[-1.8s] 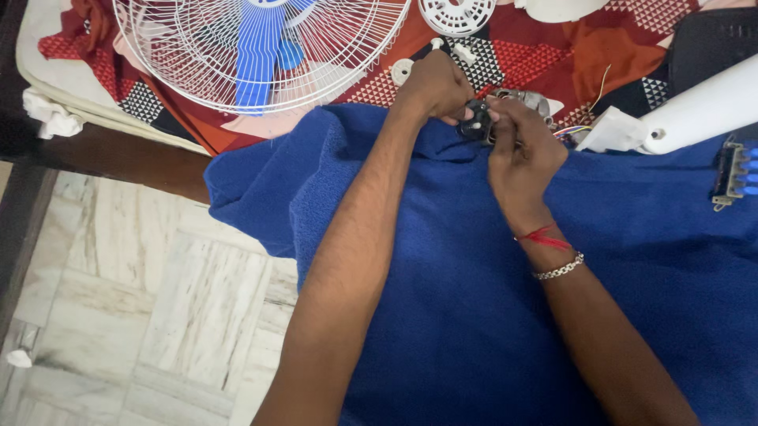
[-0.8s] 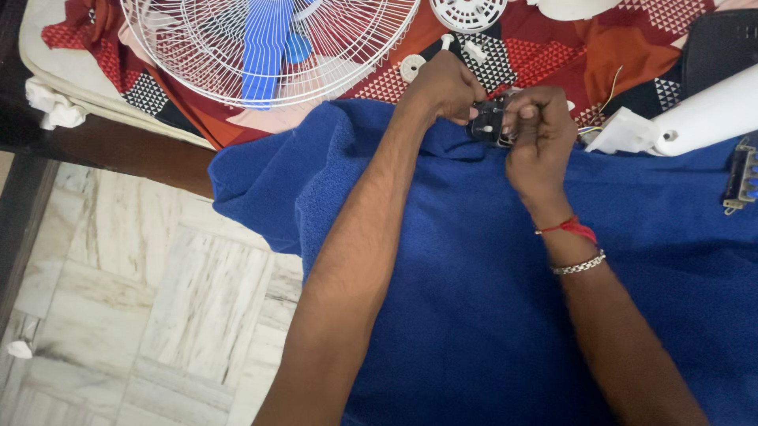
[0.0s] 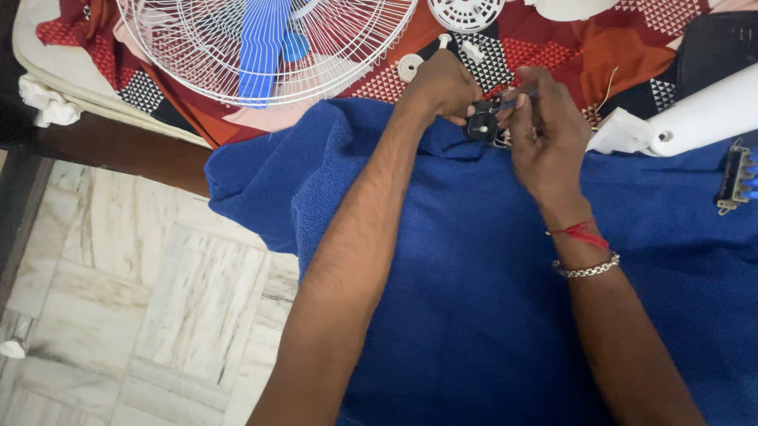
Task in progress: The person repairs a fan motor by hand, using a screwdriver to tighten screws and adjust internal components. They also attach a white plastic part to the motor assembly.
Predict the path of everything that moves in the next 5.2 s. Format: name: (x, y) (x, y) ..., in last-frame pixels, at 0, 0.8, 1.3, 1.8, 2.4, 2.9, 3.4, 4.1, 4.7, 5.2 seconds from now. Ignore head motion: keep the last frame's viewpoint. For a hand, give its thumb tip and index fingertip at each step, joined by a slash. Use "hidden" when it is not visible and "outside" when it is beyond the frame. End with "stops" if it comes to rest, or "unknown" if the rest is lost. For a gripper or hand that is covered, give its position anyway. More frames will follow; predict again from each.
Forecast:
fan motor with black gearbox: (494, 121) (493, 120) (495, 120) (500, 121) (498, 122) (495, 120) (490, 114) (490, 111) (511, 114) (520, 112)
small blue screwdriver: (514, 99) (515, 101) (516, 102) (519, 97) (524, 93) hidden hidden hidden hidden (579, 101)
left hand: (474, 95)/(479, 98) (478, 92)/(480, 95) (483, 95)/(476, 106) (482, 96)/(481, 101) (484, 92)/(480, 97) (483, 98)/(482, 101) (407, 54)/(400, 46) (428, 78)/(426, 74) (473, 137)/(468, 136) (468, 117)/(479, 108)
right hand: (521, 95)/(522, 71) (509, 95)/(517, 81) (516, 102)/(520, 90) (518, 98)/(516, 92) (524, 91)/(528, 81) (520, 92)/(512, 77) (507, 96)/(509, 82) (512, 89)/(514, 69) (594, 64)/(605, 46) (592, 82)/(603, 61)

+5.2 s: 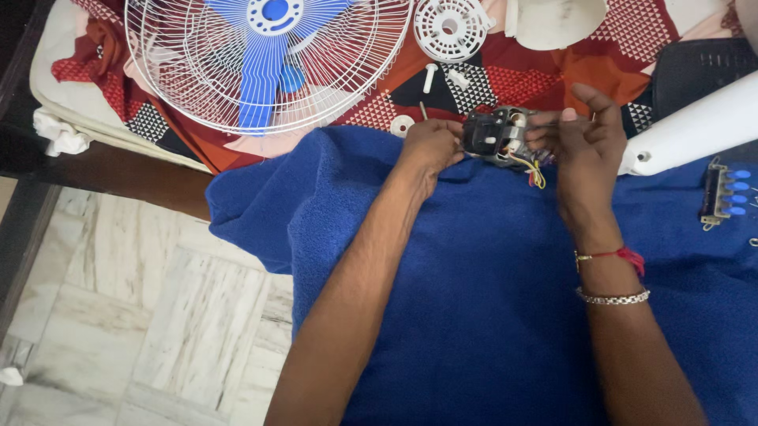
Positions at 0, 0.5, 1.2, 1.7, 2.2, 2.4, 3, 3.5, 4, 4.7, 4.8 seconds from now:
fan motor with black gearbox: (502, 135) (517, 149) (520, 149) (531, 144) (528, 142) (521, 142) (520, 146) (518, 146) (522, 144) (522, 137) (522, 137)
small blue screwdriver: (557, 125) (575, 138) (586, 137) (593, 166) (618, 152) (618, 159) (595, 155) (564, 157) (542, 163) (525, 163) (525, 163)
left hand: (454, 140)/(464, 131) (476, 148)/(486, 140) (480, 149)/(492, 135) (490, 140)/(497, 130) (519, 169)/(499, 105) (524, 157)/(509, 120) (503, 108)/(497, 151) (490, 103)/(495, 151) (491, 103)/(496, 148) stops
right hand: (566, 108)/(576, 89) (588, 123)/(602, 98) (595, 123)/(613, 98) (600, 159)/(618, 138) (623, 144)/(634, 133) (611, 153)/(636, 132) (596, 154)/(630, 132) (560, 164)/(572, 160) (542, 167)/(557, 169) (531, 162)/(544, 171) (532, 161)/(544, 166)

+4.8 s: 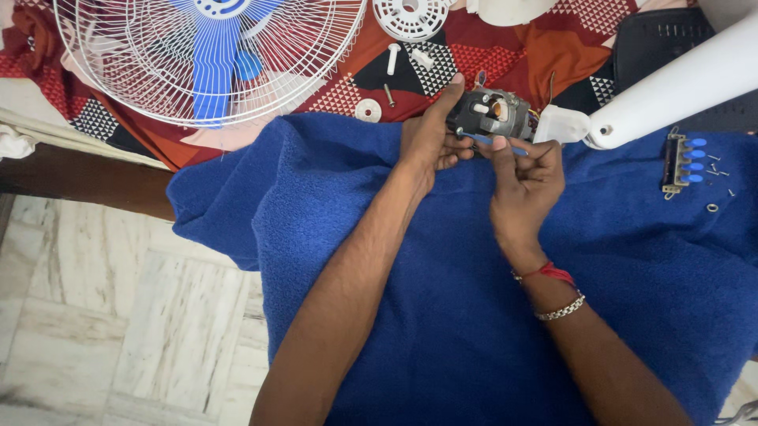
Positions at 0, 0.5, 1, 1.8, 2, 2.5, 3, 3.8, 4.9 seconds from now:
small blue screwdriver: (494, 143) (495, 145) (493, 146) (488, 150) (490, 150) (496, 147) (496, 152) hidden (478, 164)
right hand: (501, 140)/(513, 145) (505, 141)/(512, 147) (499, 143)/(512, 150) (492, 146)/(506, 159) (484, 144)/(499, 159) (485, 144)/(498, 148) (491, 142)/(496, 148) (488, 151)/(477, 151) (466, 152)/(462, 128)

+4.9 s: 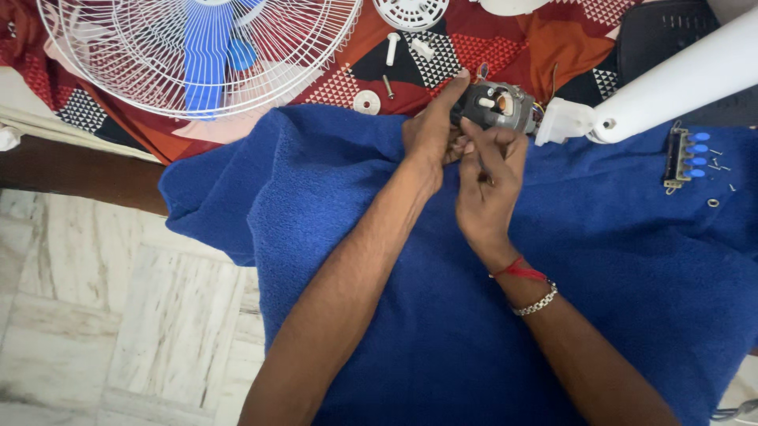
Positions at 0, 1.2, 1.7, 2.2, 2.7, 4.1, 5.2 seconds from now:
small blue screwdriver: (481, 160) (481, 138) (480, 139) (490, 149) stops
right hand: (469, 147)/(464, 122) (492, 137)/(510, 145) (493, 134)/(512, 151) (484, 143)/(504, 152) (482, 140)/(504, 153) (481, 138)/(494, 143) (459, 156)/(488, 148)

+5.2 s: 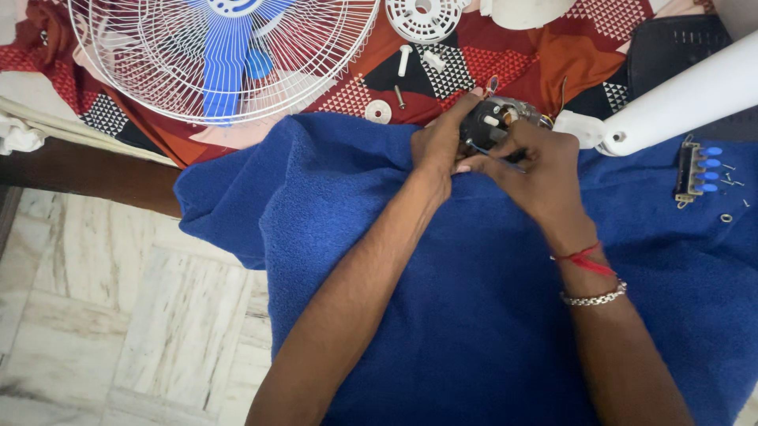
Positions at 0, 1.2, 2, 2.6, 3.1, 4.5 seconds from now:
small blue screwdriver: (495, 157) hidden (476, 146) (486, 149) (482, 148) (478, 147)
right hand: (467, 164)/(496, 156) (478, 157)/(494, 159) (481, 142)/(488, 156) (503, 148)/(498, 160) (503, 145)/(499, 156) (479, 157)/(488, 155)

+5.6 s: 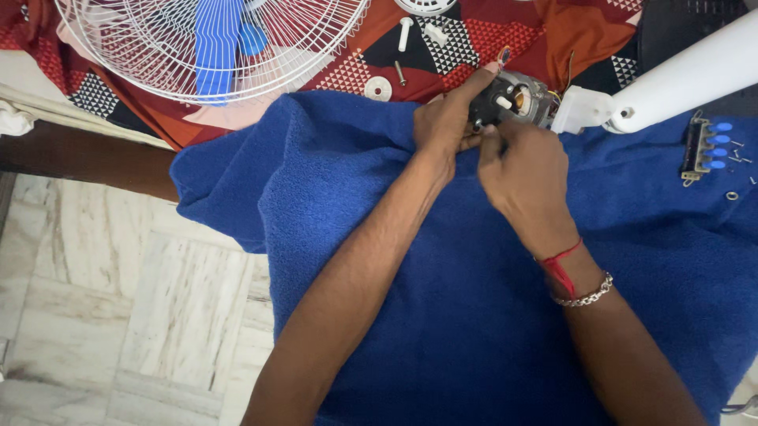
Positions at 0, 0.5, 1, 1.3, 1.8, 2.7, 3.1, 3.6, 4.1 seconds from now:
small blue screwdriver: hidden (486, 131) (496, 138) (501, 142) hidden hidden (498, 138) hidden hidden
right hand: (489, 133)/(493, 146) (492, 137)/(492, 150) (495, 128)/(498, 148) (497, 131)/(504, 152) (489, 142)/(495, 148) (492, 134)/(495, 148) (512, 125)/(498, 154) (491, 138)/(492, 125) (489, 130)/(494, 128)

